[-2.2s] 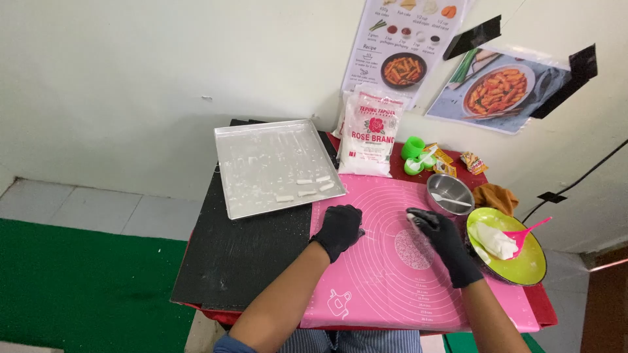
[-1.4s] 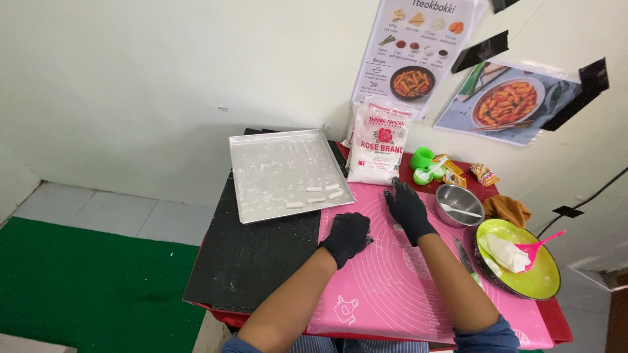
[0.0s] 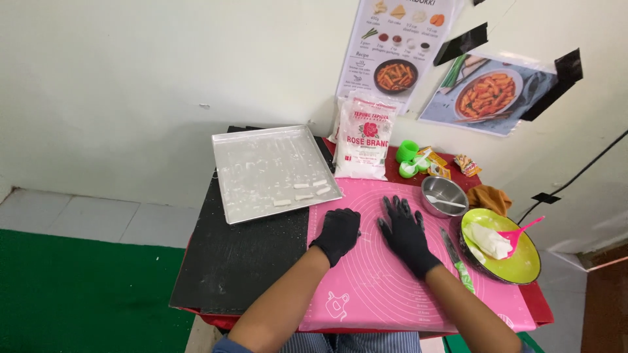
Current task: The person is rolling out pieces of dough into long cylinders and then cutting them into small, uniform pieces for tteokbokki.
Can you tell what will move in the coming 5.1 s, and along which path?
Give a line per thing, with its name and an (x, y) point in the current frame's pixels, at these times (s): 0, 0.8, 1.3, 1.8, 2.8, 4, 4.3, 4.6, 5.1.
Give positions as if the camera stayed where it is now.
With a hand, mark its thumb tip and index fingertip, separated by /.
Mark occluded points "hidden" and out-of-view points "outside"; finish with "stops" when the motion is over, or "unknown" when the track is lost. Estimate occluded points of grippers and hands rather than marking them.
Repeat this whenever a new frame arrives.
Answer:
long white dough roll: hidden hidden hidden (390, 223) hidden hidden (384, 222) (383, 221) (393, 259)
right hand: (379, 220)/(384, 199) (388, 243)/(388, 219) (380, 245)/(383, 219) (378, 190)/(380, 178) (374, 222)/(377, 203) (383, 251)/(385, 225) (370, 192)/(378, 178) (371, 186)/(379, 176) (386, 259)/(391, 231)

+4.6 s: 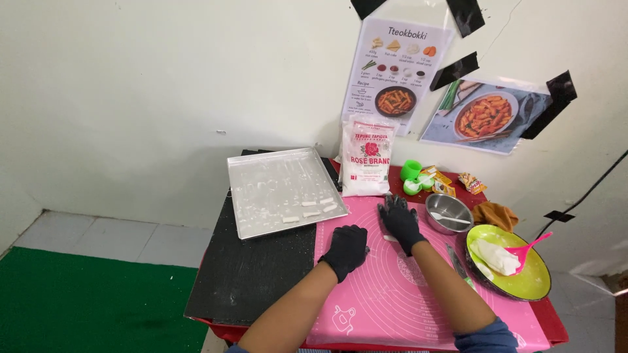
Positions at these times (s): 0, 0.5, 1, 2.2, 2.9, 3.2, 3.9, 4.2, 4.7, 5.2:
long white dough roll: (391, 238) (401, 274) hidden hidden hidden (393, 269) (391, 243) (392, 252) (394, 270) (389, 246)
right hand: (378, 204)/(386, 195) (394, 275)/(398, 247) (374, 224)/(381, 209) (378, 246)/(379, 227) (377, 230)/(381, 213) (389, 275)/(389, 249) (381, 205)/(388, 190) (374, 235)/(380, 217) (401, 271)/(404, 244) (375, 215)/(384, 201)

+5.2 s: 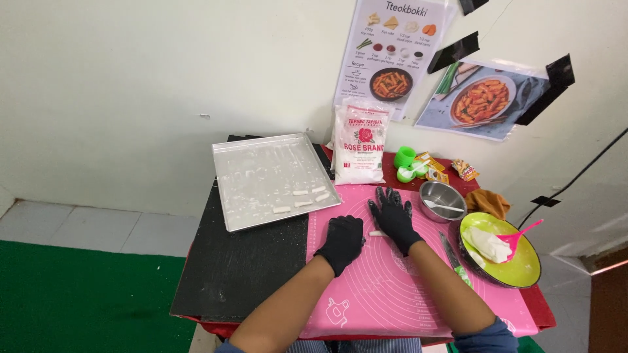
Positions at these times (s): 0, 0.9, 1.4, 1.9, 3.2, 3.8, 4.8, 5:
right hand: (368, 202)/(377, 188) (382, 191)/(385, 183) (359, 206)/(368, 192) (361, 209)/(369, 193) (384, 205)/(382, 192) (367, 196)/(377, 183) (365, 219)/(373, 203) (362, 216)/(372, 200)

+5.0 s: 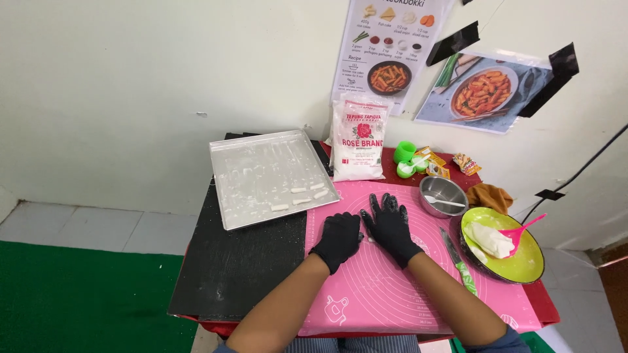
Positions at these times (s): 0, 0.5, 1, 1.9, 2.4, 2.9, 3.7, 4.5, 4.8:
long white dough roll: hidden (375, 238) (386, 234) (390, 243) (390, 243) (390, 243) (391, 236) (395, 238) (397, 237)
left hand: (358, 232)/(353, 227) (358, 232)/(353, 228) (358, 232)/(353, 227) (357, 230)/(352, 227) (351, 222)/(347, 225) (344, 226)/(343, 224) (383, 242)/(390, 223) (385, 231)/(393, 223) (386, 235)/(394, 227)
right hand: (361, 213)/(371, 197) (360, 209)/(370, 193) (379, 187)/(378, 180) (425, 206)/(426, 188) (355, 221)/(359, 199) (375, 186)/(380, 177) (436, 260)/(431, 238) (396, 247)/(395, 214) (397, 244)/(397, 212)

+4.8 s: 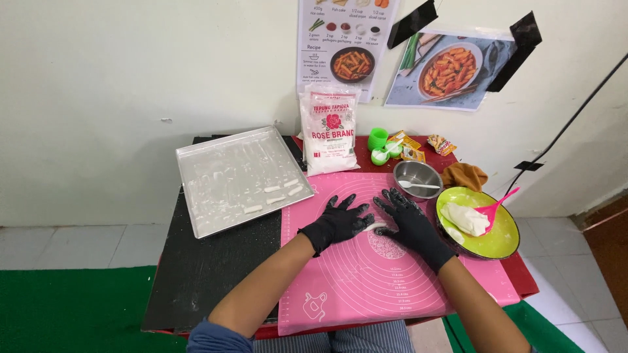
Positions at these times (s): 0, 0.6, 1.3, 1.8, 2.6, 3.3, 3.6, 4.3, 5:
green-handled knife: hidden hidden (433, 247) (426, 245) (373, 247) stops
left hand: (365, 225)/(373, 216) (372, 222)/(378, 214) (357, 226)/(358, 209) (338, 236)/(345, 219) (325, 227)/(327, 203) stops
right hand: (377, 233)/(374, 201) (377, 233)/(375, 199) (432, 256)/(438, 240) (429, 256)/(444, 259) (380, 268)/(386, 245) (379, 269)/(385, 247) (379, 269)/(385, 247) (381, 266)/(383, 255) (377, 267)/(382, 243)

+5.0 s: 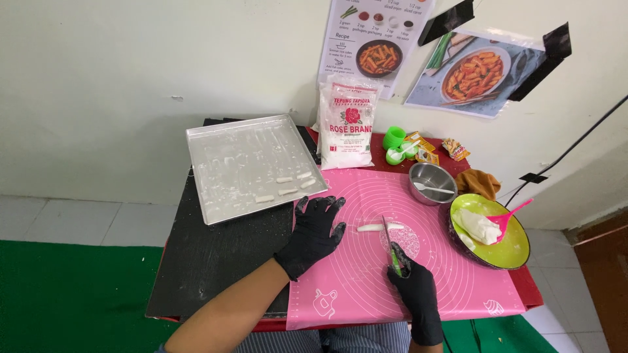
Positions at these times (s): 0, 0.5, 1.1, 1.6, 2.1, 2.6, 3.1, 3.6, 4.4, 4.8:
green-handled knife: (391, 248) (440, 249) hidden hidden hidden (436, 273) stops
right hand: (390, 269)/(395, 244) (432, 262)/(444, 250) (393, 235)/(389, 218) (390, 230)/(390, 218) (389, 227)/(388, 216) (402, 221)/(399, 211) (390, 231)/(387, 219) (390, 230)/(386, 222) (409, 223)/(398, 212) (399, 222)/(399, 212)

